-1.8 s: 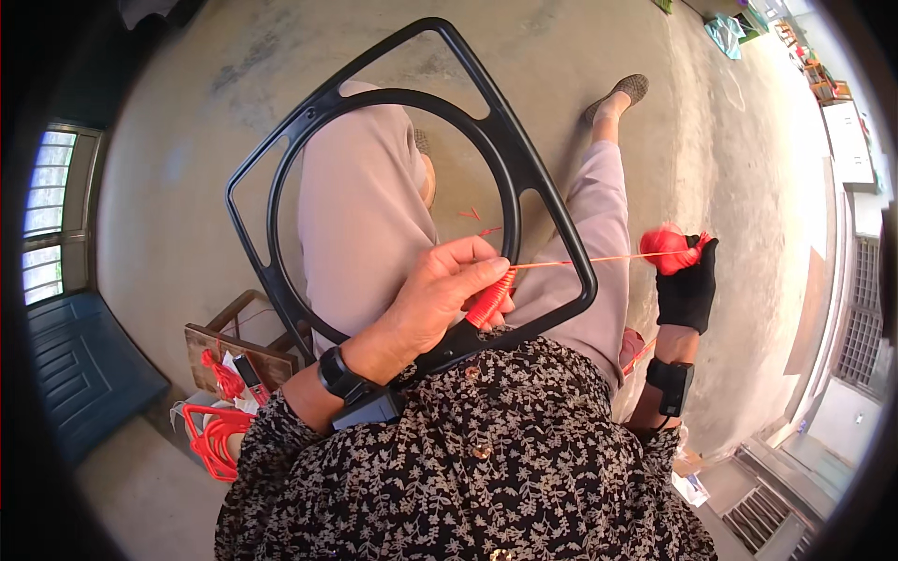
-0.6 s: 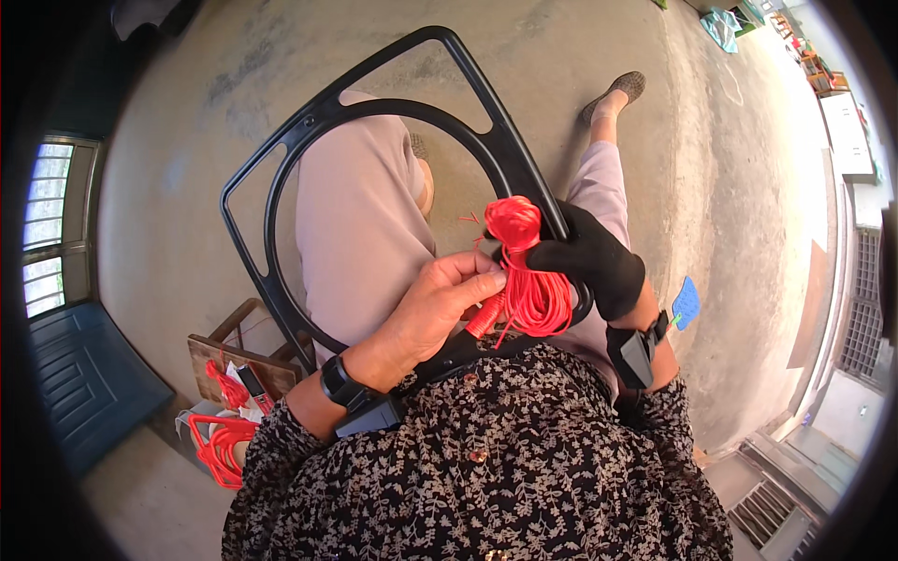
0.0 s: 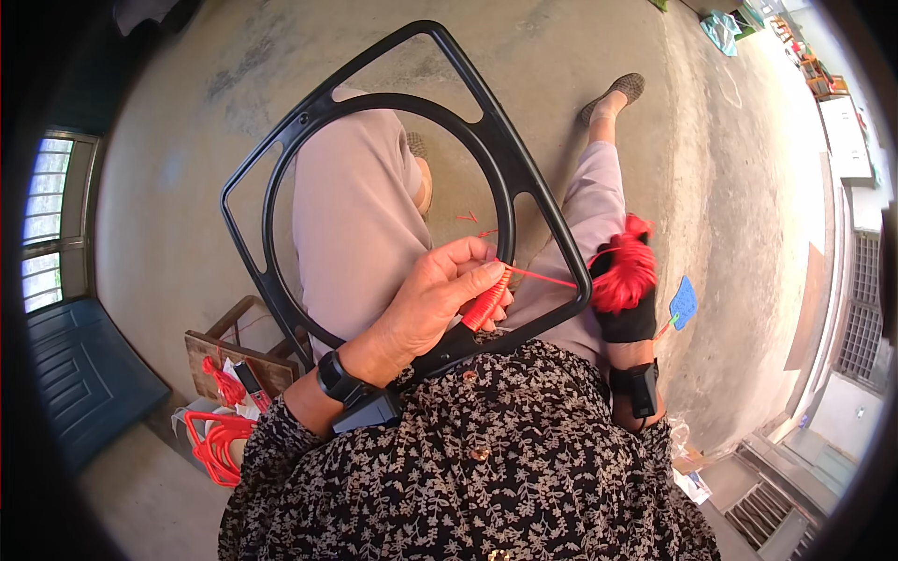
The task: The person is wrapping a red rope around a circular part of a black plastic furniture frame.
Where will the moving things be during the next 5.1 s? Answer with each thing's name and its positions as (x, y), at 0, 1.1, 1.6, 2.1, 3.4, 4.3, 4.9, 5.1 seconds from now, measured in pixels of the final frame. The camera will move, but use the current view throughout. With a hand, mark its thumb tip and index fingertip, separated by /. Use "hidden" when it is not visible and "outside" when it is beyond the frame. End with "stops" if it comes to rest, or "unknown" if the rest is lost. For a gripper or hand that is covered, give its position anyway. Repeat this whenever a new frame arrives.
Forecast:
red rope bundle: (624, 268) (515, 285) (527, 275) (536, 292) (615, 270) (608, 269) stops
right hand: (604, 261)/(603, 236) (545, 238)/(504, 226) (538, 260)/(517, 236) (545, 290)/(521, 266) (636, 236)/(605, 238) (630, 231)/(598, 237) stops

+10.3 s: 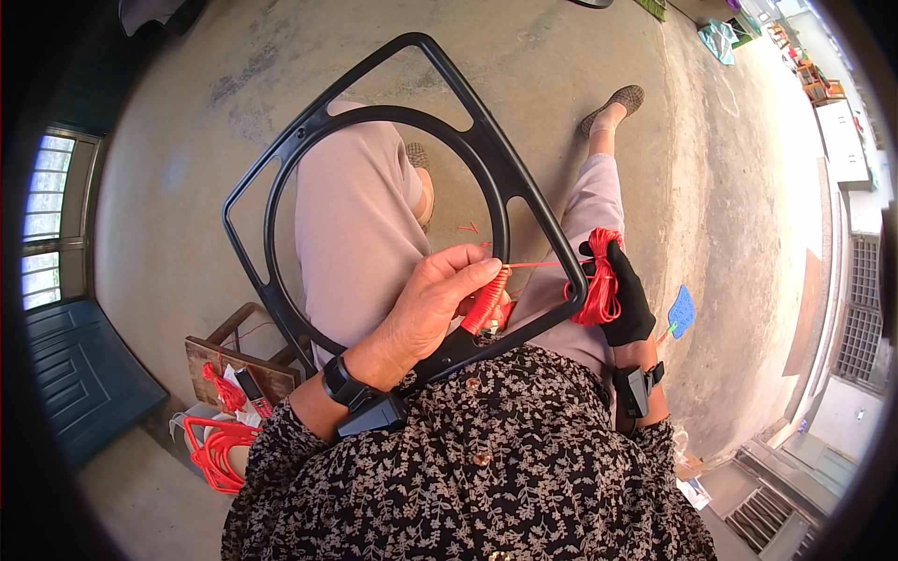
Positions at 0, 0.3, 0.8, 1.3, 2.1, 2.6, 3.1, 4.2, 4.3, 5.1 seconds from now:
black plastic frame with circular ring: hidden (391, 224) (392, 225) (425, 229) (446, 239) (433, 228) (405, 226) (408, 235) (405, 233) (409, 227)
red rope bundle: (600, 279) (601, 279) (603, 284) (770, 502) (786, 533) (613, 429) (669, 248) (531, 288) (536, 286) (633, 283)
right hand: (617, 245)/(589, 246) (618, 245)/(590, 245) (625, 255)/(598, 252) (653, 81)/(637, 81) (615, 68)/(602, 69) (742, 308)/(669, 258) (648, 268)/(649, 264) (537, 281)/(522, 243) (538, 283)/(526, 249) (659, 251)/(639, 246)

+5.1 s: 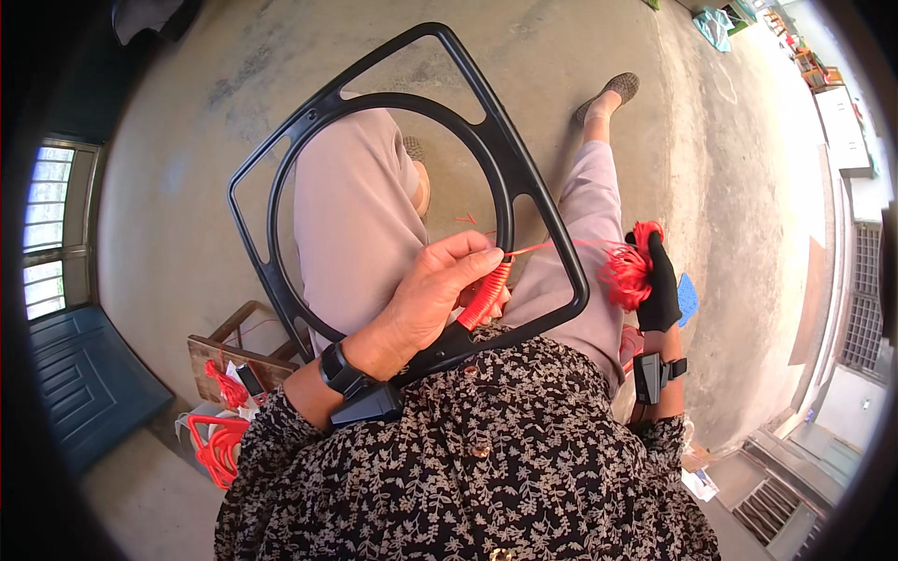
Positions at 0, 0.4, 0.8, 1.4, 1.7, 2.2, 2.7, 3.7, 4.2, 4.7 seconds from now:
black plastic frame with circular ring: (396, 215) (407, 218) (406, 218) (398, 220) (394, 218) (386, 217) (378, 227) (328, 254) (347, 208) (370, 228)
red rope bundle: (630, 268) (599, 267) (545, 265) (523, 321) (523, 289) (441, 224) (441, 224) (456, 244) (476, 259) (582, 274)
left hand: (492, 252)/(496, 265) (500, 272)/(506, 281) (502, 275)/(512, 276) (498, 266)/(501, 279) (491, 259)/(497, 268) (485, 244)/(496, 256) (480, 270)/(482, 286) (308, 287)/(336, 307) (316, 284)/(341, 306) (483, 256)/(486, 275)

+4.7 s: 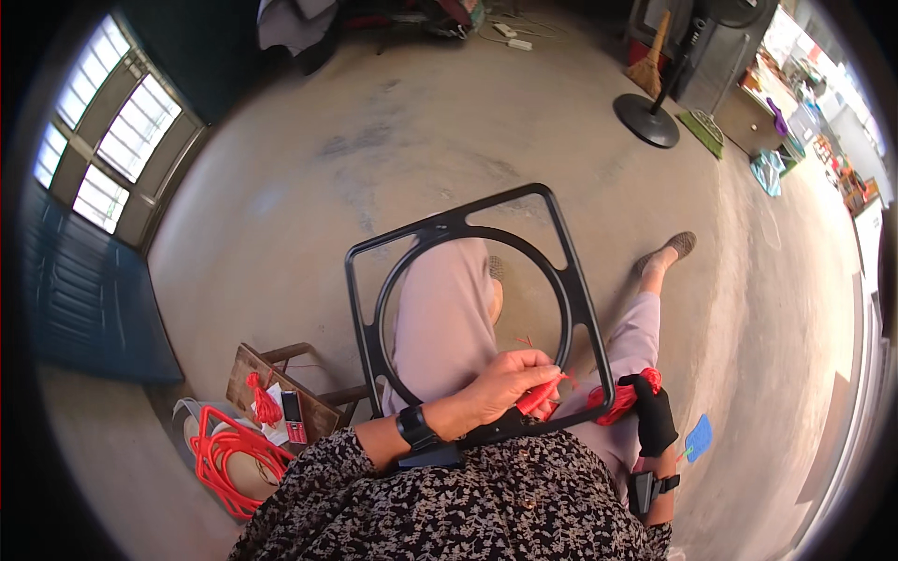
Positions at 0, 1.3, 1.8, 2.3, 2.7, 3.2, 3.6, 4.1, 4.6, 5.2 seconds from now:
black plastic frame with circular ring: (474, 323) (482, 325) (477, 321) (507, 317) (493, 317) (479, 317) (484, 323) (483, 317) (498, 322) (495, 321)
red rope bundle: (622, 397) (606, 397) (677, 389) (574, 313) (593, 355) (586, 392) (588, 393) (635, 396) (648, 364) (606, 401)
left hand: (554, 366)/(552, 381) (571, 363)/(569, 376) (573, 345)/(577, 357) (599, 376)/(591, 384) (588, 377)/(585, 384) (575, 370)/(566, 384) (571, 375)/(566, 391) (558, 368)/(557, 380) (558, 378)/(558, 390) (553, 387)/(557, 392)
right hand: (631, 382)/(627, 376) (637, 375)/(618, 372) (687, 352)/(684, 360) (608, 302)/(605, 284) (578, 330)/(579, 299) (597, 388)/(593, 364) (601, 376)/(591, 368) (669, 380)/(652, 375) (650, 354)/(656, 343) (586, 354)/(563, 339)

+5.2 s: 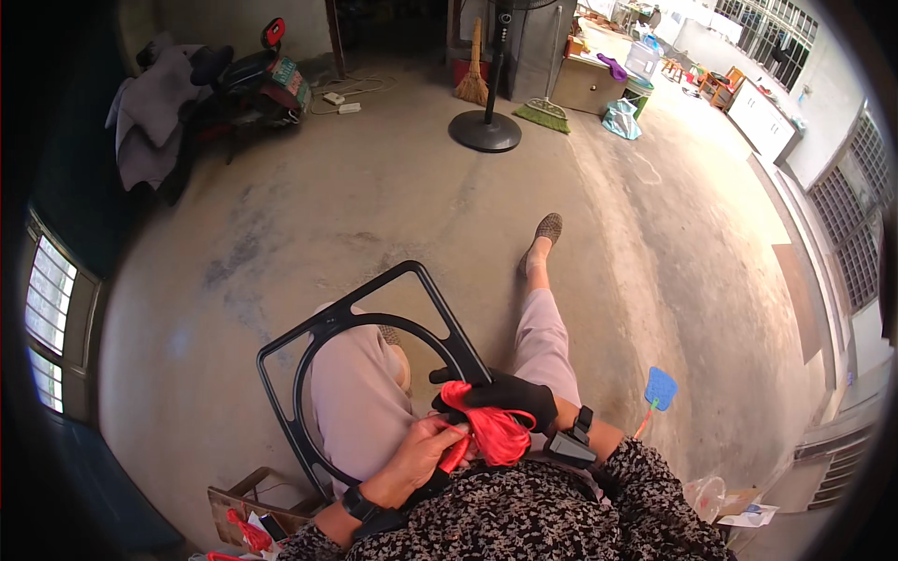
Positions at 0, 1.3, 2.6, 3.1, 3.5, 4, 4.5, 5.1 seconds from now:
red rope bundle: (490, 426) (614, 382) (530, 415) (624, 414) (484, 350) (485, 424) (602, 415) (505, 345)
left hand: (461, 425)/(469, 428) (442, 407)/(445, 417) (459, 416)/(466, 427) (444, 406)/(451, 414) (463, 422)/(465, 431) (461, 419)/(465, 425) (449, 413)/(457, 421) (461, 416)/(463, 426)
right hand: (463, 390)/(442, 384) (617, 350)/(608, 352) (532, 402)/(516, 397) (622, 378)/(618, 381) (496, 345)/(493, 333) (468, 397)/(453, 385) (608, 366)/(597, 375) (514, 338)/(512, 324)

